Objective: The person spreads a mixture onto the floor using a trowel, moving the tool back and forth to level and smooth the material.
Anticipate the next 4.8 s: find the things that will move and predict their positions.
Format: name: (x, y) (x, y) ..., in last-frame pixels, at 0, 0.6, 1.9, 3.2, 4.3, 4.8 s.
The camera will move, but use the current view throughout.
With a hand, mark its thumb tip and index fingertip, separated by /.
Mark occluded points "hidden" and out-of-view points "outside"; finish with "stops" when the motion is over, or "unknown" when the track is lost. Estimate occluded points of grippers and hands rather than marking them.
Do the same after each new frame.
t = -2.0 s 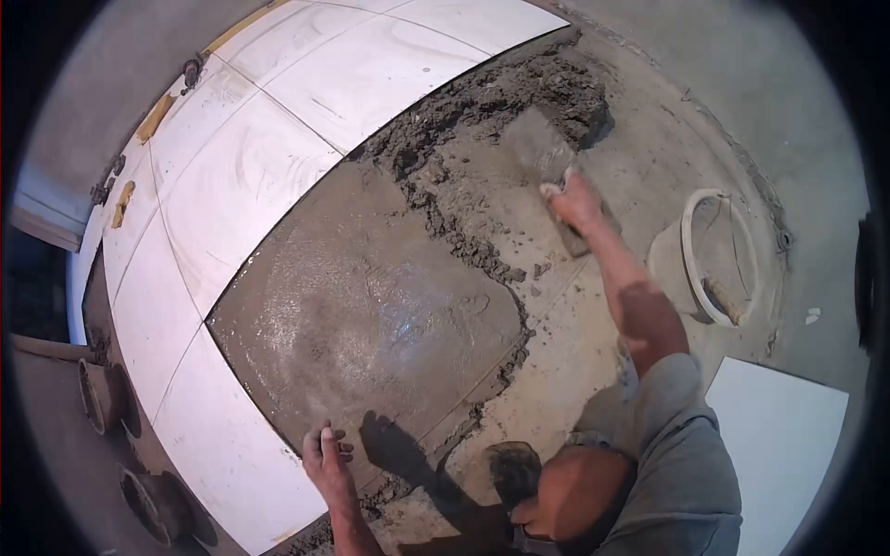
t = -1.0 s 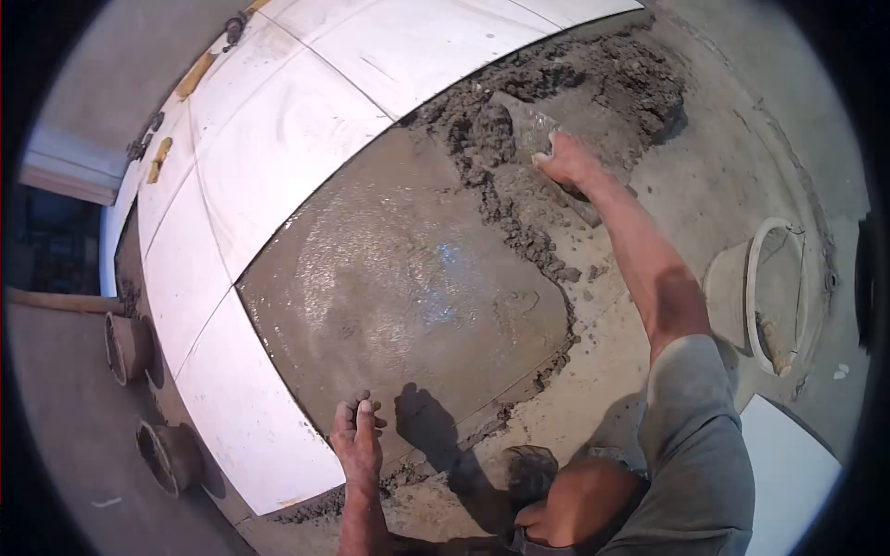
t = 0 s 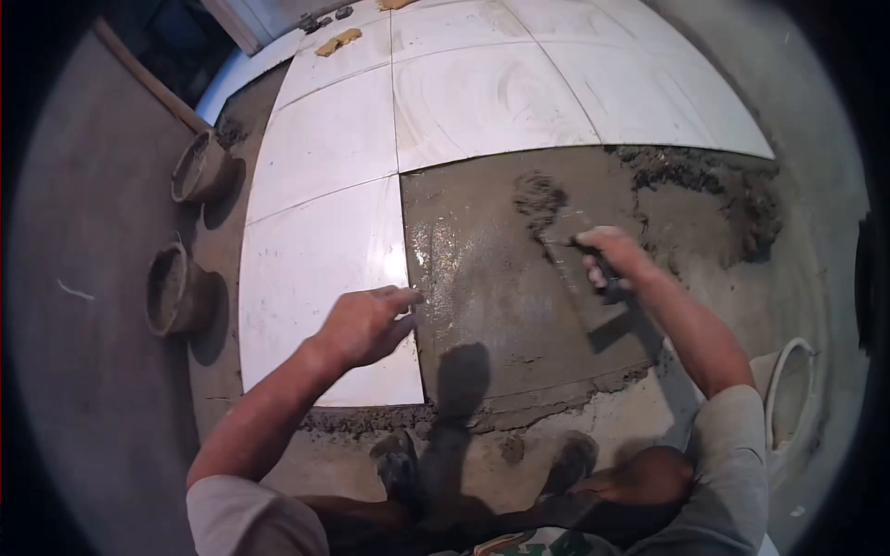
rectangular mortar trowel: (581, 270) (451, 231) (451, 251) (431, 241) (431, 232) (466, 226)
left hand: (415, 320)/(418, 301) (366, 287)/(374, 283) (358, 308)/(369, 306) (359, 311)/(373, 310) (374, 317)/(384, 319) (381, 318)/(390, 320)
right hand: (582, 236)/(583, 246) (436, 228)/(450, 237) (439, 233)/(453, 243) (419, 218)/(437, 234) (421, 216)/(441, 229) (458, 211)/(474, 222)

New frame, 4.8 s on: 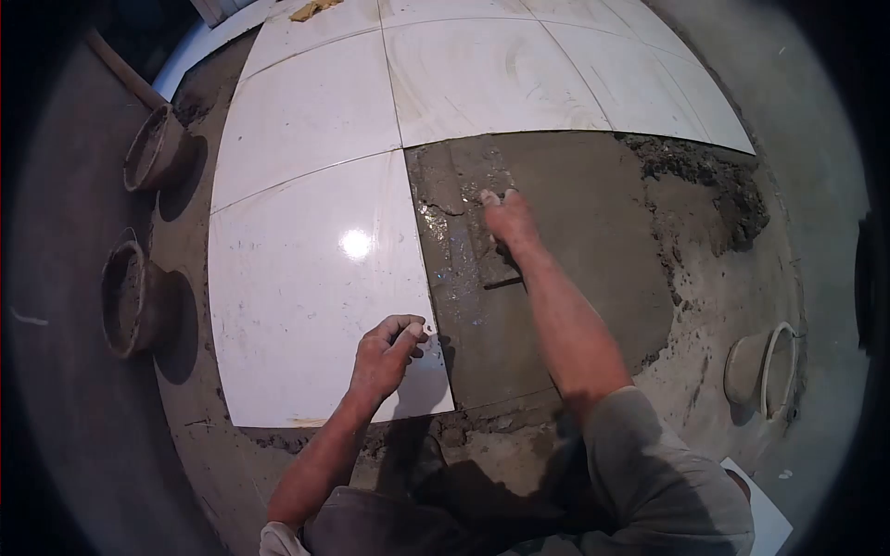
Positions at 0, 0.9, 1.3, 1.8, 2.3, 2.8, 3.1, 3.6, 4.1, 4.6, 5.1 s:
rectangular mortar trowel: (492, 211) (453, 229) (478, 287) (489, 294) (448, 225) (474, 217) (511, 212) (606, 206) (569, 213) (462, 213) (463, 208)
left hand: (418, 325)/(420, 325) (405, 334)/(410, 332) (414, 333)/(419, 332) (410, 330)/(420, 327) (385, 332)/(397, 329) (390, 334)/(397, 331) (414, 333)/(419, 331) (454, 329)/(453, 330) (477, 323)/(474, 327) (442, 321)/(443, 324) (429, 323)/(432, 325)
right hand: (485, 194)/(498, 206) (439, 203)/(454, 218) (460, 275)/(480, 283) (488, 290)/(500, 305) (434, 202)/(450, 219) (460, 198)/(476, 212) (499, 190)/(506, 207) (601, 185)/(605, 202) (567, 197)/(570, 211) (444, 208)/(458, 216) (447, 204)/(465, 209)

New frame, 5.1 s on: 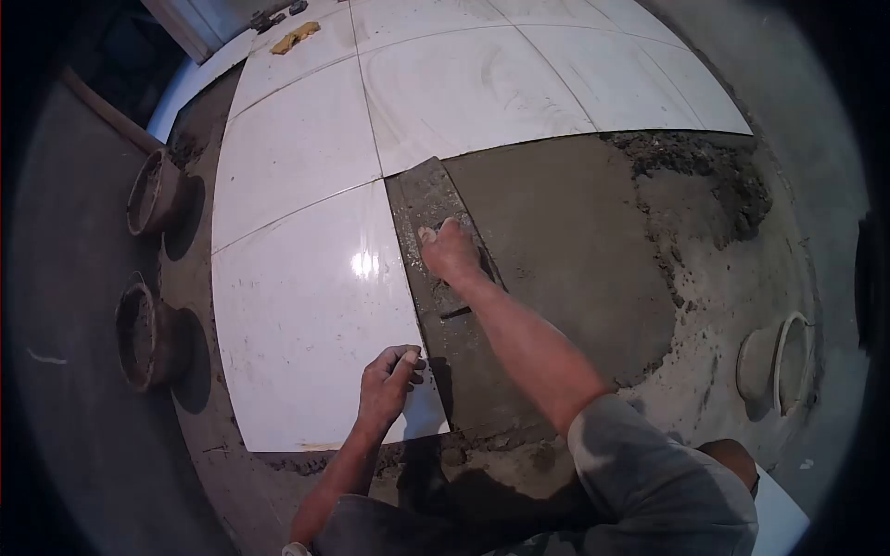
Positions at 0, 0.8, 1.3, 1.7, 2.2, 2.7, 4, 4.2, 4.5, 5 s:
rectangular mortar trowel: (442, 235) (541, 216) (574, 207) (614, 202) (670, 194) (734, 241) (678, 225) (678, 242) (686, 251) (647, 288)
left hand: (412, 353)/(418, 353) (461, 345)/(461, 349) (471, 343)/(471, 347) (475, 340)/(475, 346) (482, 325)/(479, 329) (496, 311)/(483, 299) (487, 326)/(475, 318) (486, 346)/(472, 338) (452, 361)/(437, 353) (441, 366)/(427, 359)
right hand: (425, 233)/(445, 234) (527, 204)/(540, 213) (567, 196)/(576, 204) (607, 186)/(612, 196) (673, 179)/(677, 188) (729, 237)/(735, 238) (678, 219)/(680, 227) (682, 223)/(680, 231) (693, 231)/(688, 239) (660, 269)/(655, 273)

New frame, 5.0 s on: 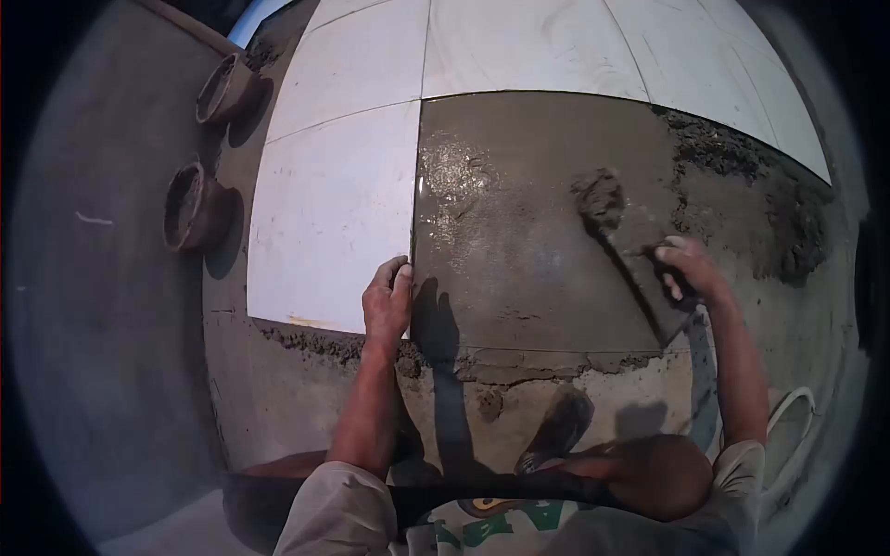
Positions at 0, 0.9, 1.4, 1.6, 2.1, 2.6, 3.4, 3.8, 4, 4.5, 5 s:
rectangular mortar trowel: (644, 268) (509, 264) (508, 288) (501, 267) (503, 231) (499, 186) (492, 288) (494, 254) (504, 191) (485, 215) (486, 283)
left hand: (407, 268)/(402, 260) (391, 283)/(396, 277) (377, 274)/(388, 269) (377, 269)/(385, 264) (369, 277)/(376, 273) (368, 281)/(377, 277) (362, 278)/(366, 274) (367, 274)/(372, 269) (367, 276)/(371, 272) (366, 282)/(371, 278) (364, 272)/(371, 268)
right hand: (661, 251)/(659, 257) (516, 306)/(528, 285) (518, 315)/(539, 295) (509, 294)/(529, 276) (509, 241)/(528, 225) (503, 192)/(525, 181) (497, 299)/(517, 284) (506, 272)/(525, 255) (512, 203)/(537, 195) (491, 209)/(509, 201) (490, 287)/(511, 274)

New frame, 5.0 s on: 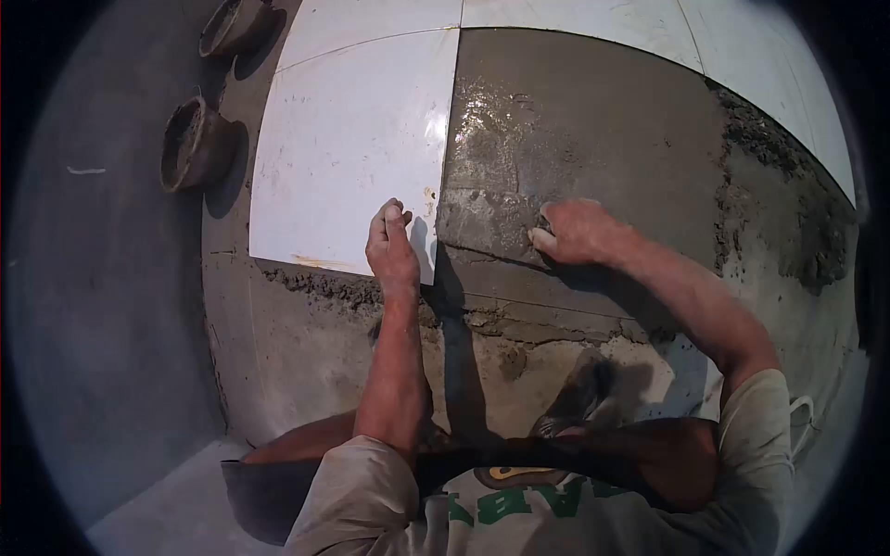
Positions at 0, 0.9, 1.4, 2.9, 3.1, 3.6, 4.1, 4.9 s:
rectangular mortar trowel: (528, 231) (552, 185) (554, 111) (539, 208) (545, 167) (549, 92) (548, 67) (552, 77)
left hand: (390, 207)/(396, 204) (408, 212)/(412, 208) (424, 208)/(413, 201) (391, 219)/(388, 212) (391, 216)/(388, 209) (382, 216)/(381, 210) (399, 216)/(398, 207) unknown
right hand: (535, 236)/(555, 224) (550, 197)/(572, 188) (548, 113)/(566, 111) (538, 231)/(561, 215) (541, 186)/(564, 172) (544, 99)/(565, 96) (537, 71)/(559, 69) (544, 69)/(568, 83)

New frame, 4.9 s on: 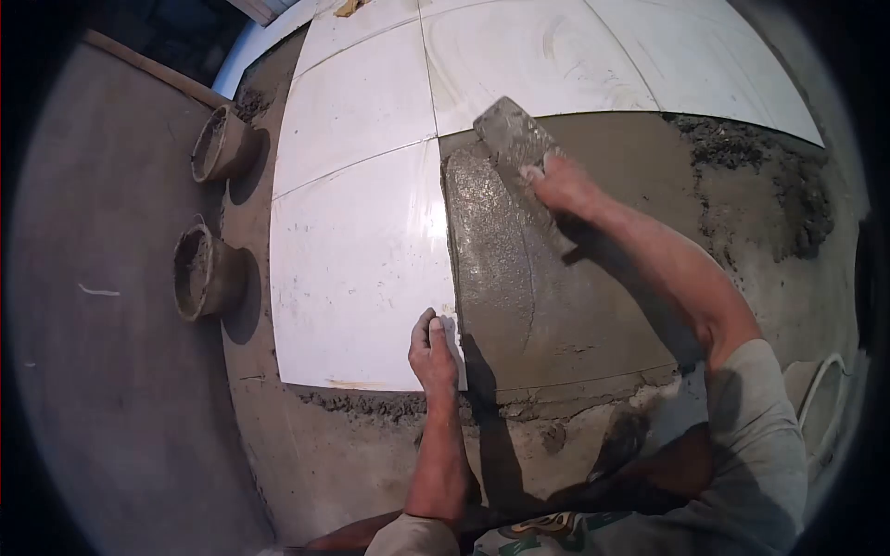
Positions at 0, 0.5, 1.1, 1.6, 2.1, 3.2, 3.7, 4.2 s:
rectangular mortar trowel: (533, 175) (473, 210) (505, 202) (578, 197) (663, 199) (805, 249) (799, 228) (763, 210)
right hand: (524, 171)/(547, 175) (452, 202)/(469, 217) (484, 191)/(500, 199) (566, 183)/(575, 198) (661, 177)/(667, 192) (802, 254)/(808, 266) (785, 223)/(792, 230) (761, 206)/(767, 212)

